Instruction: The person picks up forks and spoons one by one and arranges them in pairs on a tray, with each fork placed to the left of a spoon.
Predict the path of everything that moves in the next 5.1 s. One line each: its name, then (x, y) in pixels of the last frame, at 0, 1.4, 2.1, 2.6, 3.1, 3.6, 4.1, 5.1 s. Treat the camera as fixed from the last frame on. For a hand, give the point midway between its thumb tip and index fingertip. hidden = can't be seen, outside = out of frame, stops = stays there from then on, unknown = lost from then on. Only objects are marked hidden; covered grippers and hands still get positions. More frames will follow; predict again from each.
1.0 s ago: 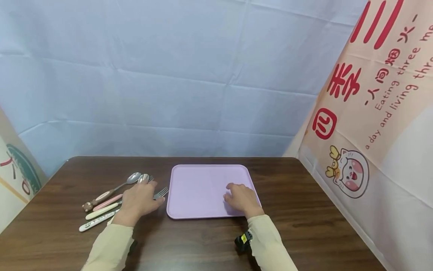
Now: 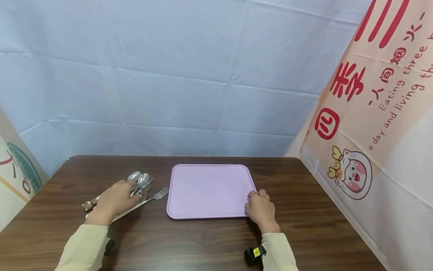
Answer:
fork with thick pale yellow handle: (119, 203) (119, 203) (125, 201) (125, 201) (124, 201) (123, 195) (126, 192) (139, 194)
left hand: (145, 191) (117, 209) (117, 209) (115, 210) (116, 210) (110, 204) (109, 202) (140, 204)
right hand: (253, 200) (266, 205) stops

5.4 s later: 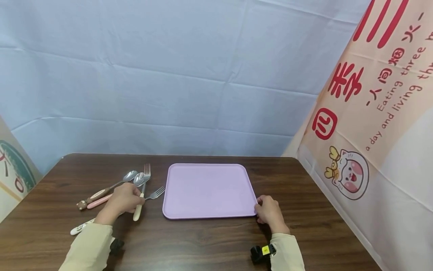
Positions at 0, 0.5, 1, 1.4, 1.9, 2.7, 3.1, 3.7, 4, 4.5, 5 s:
fork with thick pale yellow handle: (143, 191) (156, 188) (172, 188) (175, 190) stops
left hand: (146, 201) (160, 198) (175, 197) (179, 198) (179, 198) (178, 199) (178, 199) (176, 199) (176, 197) (164, 198) (162, 200)

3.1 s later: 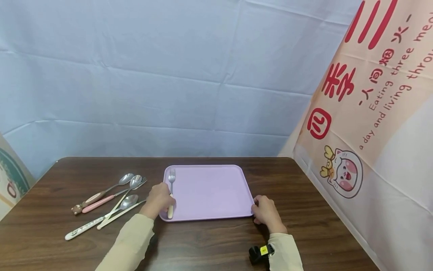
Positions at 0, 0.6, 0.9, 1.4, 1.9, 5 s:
left hand: (175, 201) (172, 201) (173, 199) (161, 200) (158, 202) (101, 219)

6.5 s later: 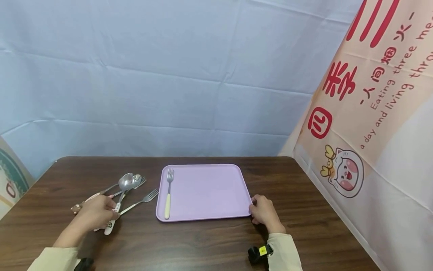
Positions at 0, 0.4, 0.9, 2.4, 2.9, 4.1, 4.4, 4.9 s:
spoon with white patterned handle: (118, 204) (129, 201) (145, 197) (179, 192) stops
left hand: (121, 213) (133, 211) (149, 206) (182, 201) (184, 202) (185, 200) stops

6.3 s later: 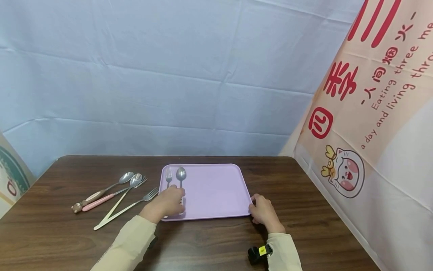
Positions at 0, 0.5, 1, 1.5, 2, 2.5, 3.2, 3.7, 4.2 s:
left hand: (186, 205) (183, 203) (174, 202) (162, 204) (150, 204) (139, 209) (130, 209) stops

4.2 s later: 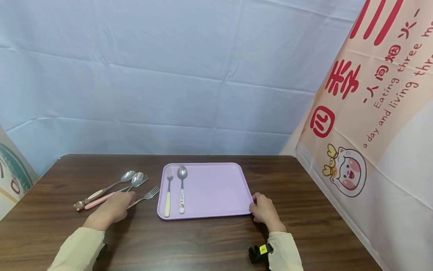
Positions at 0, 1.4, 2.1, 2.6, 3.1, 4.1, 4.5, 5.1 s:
fork with long slim cream handle: (131, 205) (129, 200) (142, 199) (158, 193) (171, 190) (190, 191) (194, 191) (195, 189)
left hand: (133, 206) (130, 202) (144, 201) (161, 194) (175, 190) (193, 193) (196, 193) (198, 190)

